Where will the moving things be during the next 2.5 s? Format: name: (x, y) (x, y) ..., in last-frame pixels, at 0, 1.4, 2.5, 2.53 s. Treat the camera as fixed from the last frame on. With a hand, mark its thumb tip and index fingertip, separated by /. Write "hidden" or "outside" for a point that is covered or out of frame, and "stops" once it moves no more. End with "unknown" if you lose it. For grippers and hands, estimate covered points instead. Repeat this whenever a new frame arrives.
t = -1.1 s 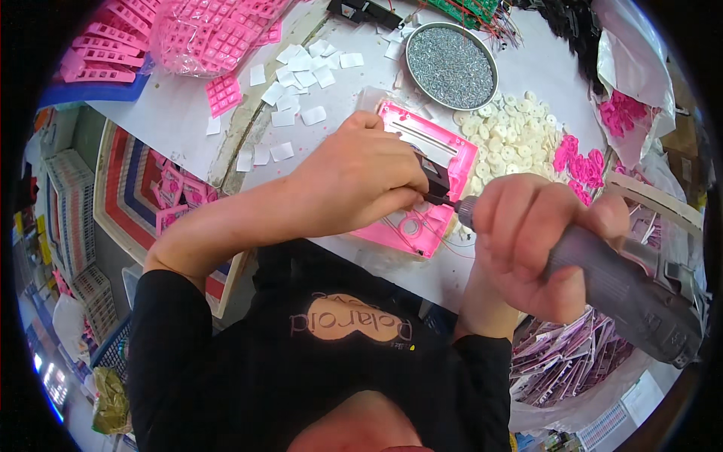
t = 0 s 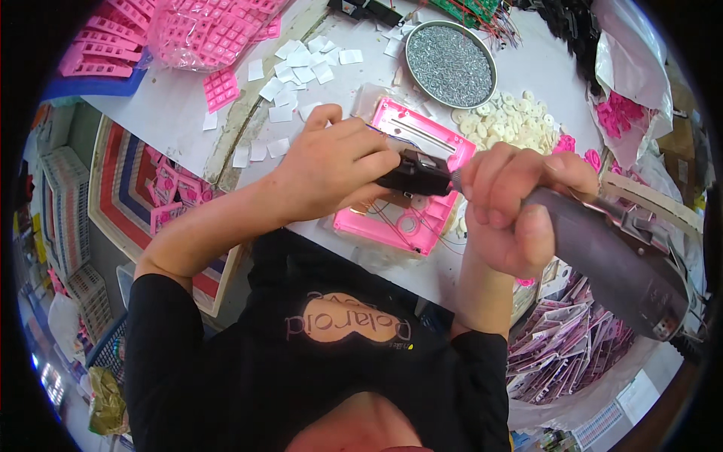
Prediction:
grey electric screwdriver: (587, 251) (600, 197) stops
black plastic mechanism block: (411, 172) (428, 142) (421, 134) (423, 135)
left hand: (379, 189)/(396, 159) (387, 192)/(387, 121) (378, 177)/(401, 130) (380, 176)/(402, 131)
right hand: (525, 224)/(553, 150) (445, 155)/(448, 135) (446, 164)/(442, 122) (450, 167)/(445, 125)

